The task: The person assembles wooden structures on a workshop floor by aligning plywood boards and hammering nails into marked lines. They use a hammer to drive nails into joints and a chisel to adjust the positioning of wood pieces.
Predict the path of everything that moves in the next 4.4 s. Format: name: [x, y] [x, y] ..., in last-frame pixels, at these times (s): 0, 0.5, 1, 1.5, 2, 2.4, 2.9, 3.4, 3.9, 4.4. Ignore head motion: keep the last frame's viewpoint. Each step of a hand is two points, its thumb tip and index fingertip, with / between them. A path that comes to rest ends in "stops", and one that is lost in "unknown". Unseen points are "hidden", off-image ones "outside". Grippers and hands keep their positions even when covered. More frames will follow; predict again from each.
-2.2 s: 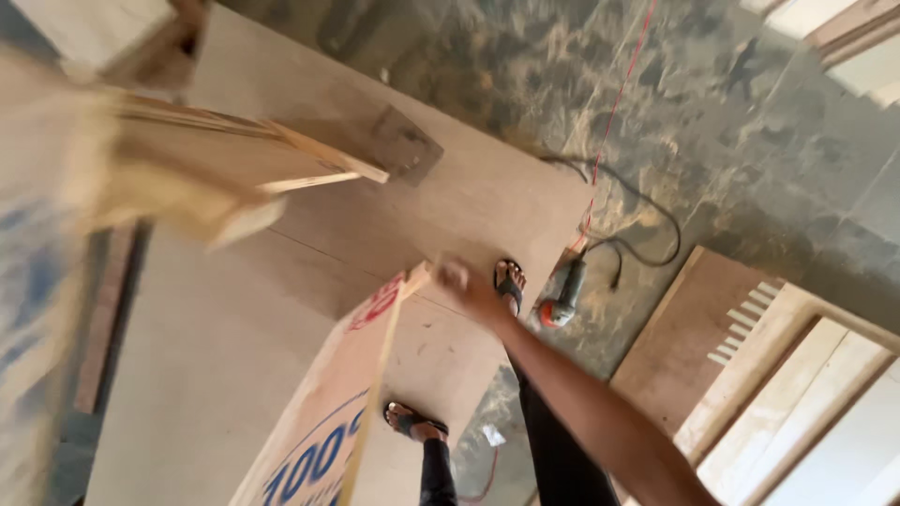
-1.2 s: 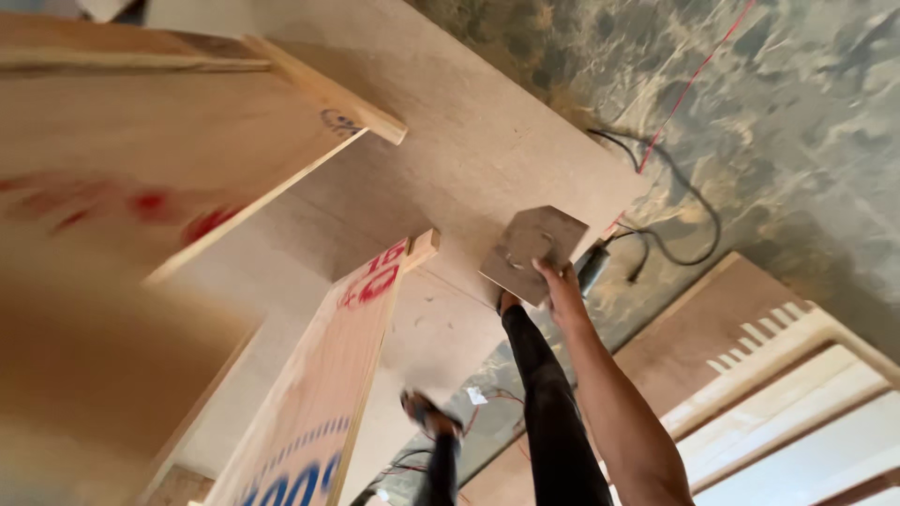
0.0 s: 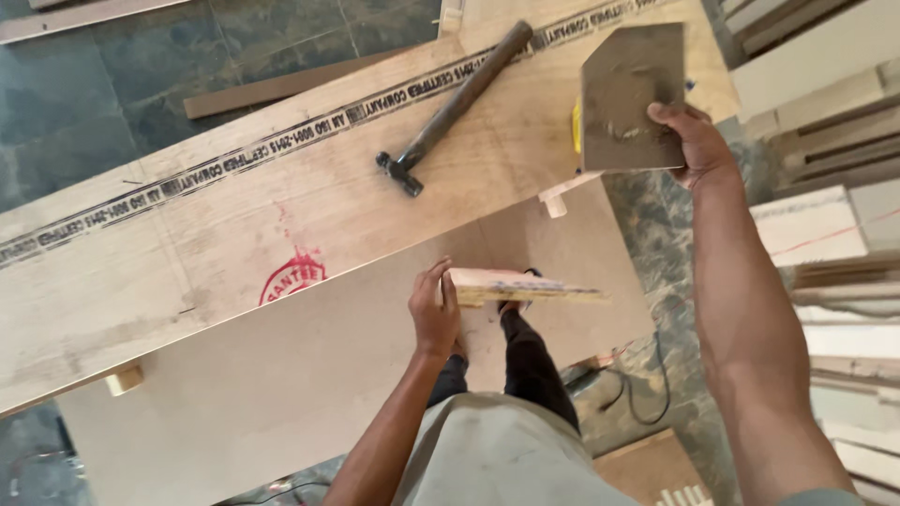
brown flat board with cut corners: [633, 98] [617, 76] [685, 66] [691, 85] [691, 85] [691, 85] hidden hidden hidden hidden
printed plywood panel with attached batten: [517, 287] [535, 281] [535, 281] [529, 283] [519, 295] stops
left hand: [448, 273]/[447, 260] [600, 159]/[567, 95] [583, 167]/[561, 121] [502, 310]/[495, 273] [472, 315]/[464, 269] [458, 307]/[455, 280] stops
right hand: [666, 103]/[660, 98] [594, 163]/[660, 57] [671, 120]/[717, 47] [576, 155]/[616, 101] [612, 155]/[627, 122] [595, 195]/[598, 154] [566, 331]/[612, 300] [552, 318]/[608, 300] [521, 325]/[549, 293] [504, 333]/[506, 326]

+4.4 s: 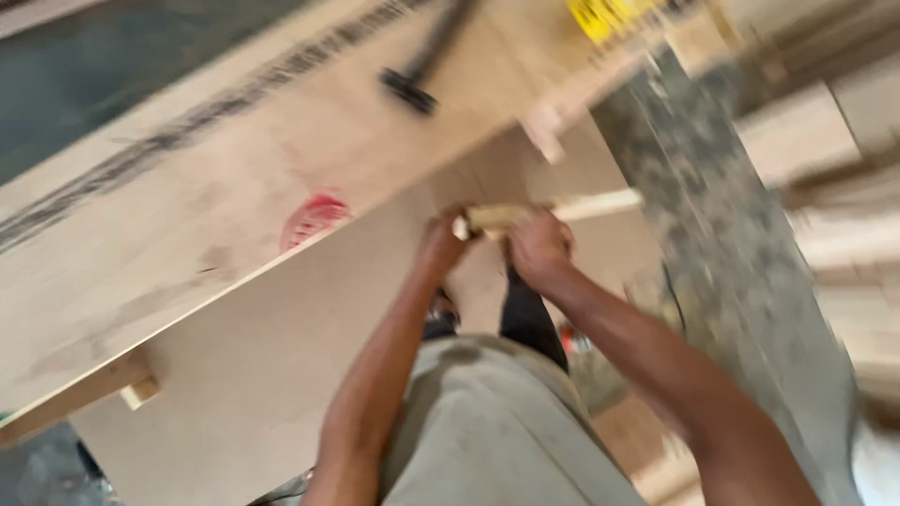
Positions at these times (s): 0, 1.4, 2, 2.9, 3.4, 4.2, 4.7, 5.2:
right hand: [534, 251]/[535, 245] [594, 238]/[622, 193] [603, 245]/[618, 201] [619, 237]/[636, 195] [596, 238]/[625, 193] [608, 240]/[644, 194] [582, 241]/[610, 195] [527, 263]/[539, 211]

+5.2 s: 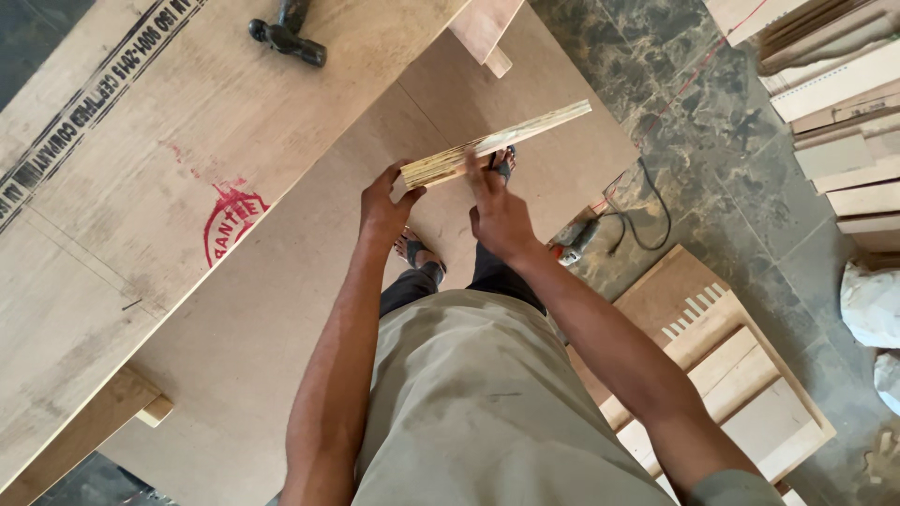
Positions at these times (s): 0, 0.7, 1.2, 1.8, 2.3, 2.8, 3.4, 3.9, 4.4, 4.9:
right hand: [485, 203]/[485, 144] [478, 195]/[476, 143] [464, 203]/[456, 141] [453, 210]/[451, 145] [451, 189]/[447, 127] outside outside [446, 203]/[449, 139] [446, 224]/[436, 166] [432, 225]/[424, 157]

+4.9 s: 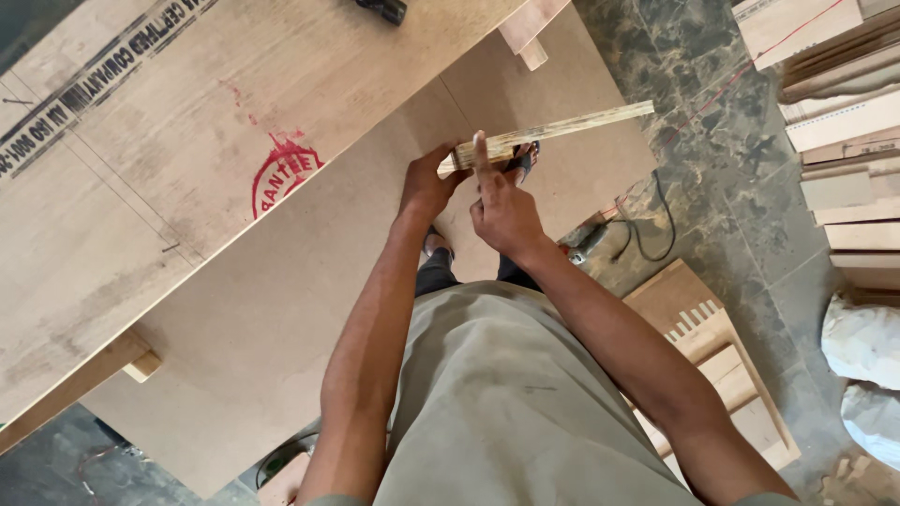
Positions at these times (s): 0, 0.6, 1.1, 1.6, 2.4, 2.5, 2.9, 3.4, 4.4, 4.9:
printed plywood panel with attached batten: [544, 134] [545, 135] [552, 130] [543, 130] [535, 130] [524, 134] [544, 133] stops
right hand: [479, 206]/[486, 136] [463, 204]/[463, 136] [502, 169]/[494, 117] unknown

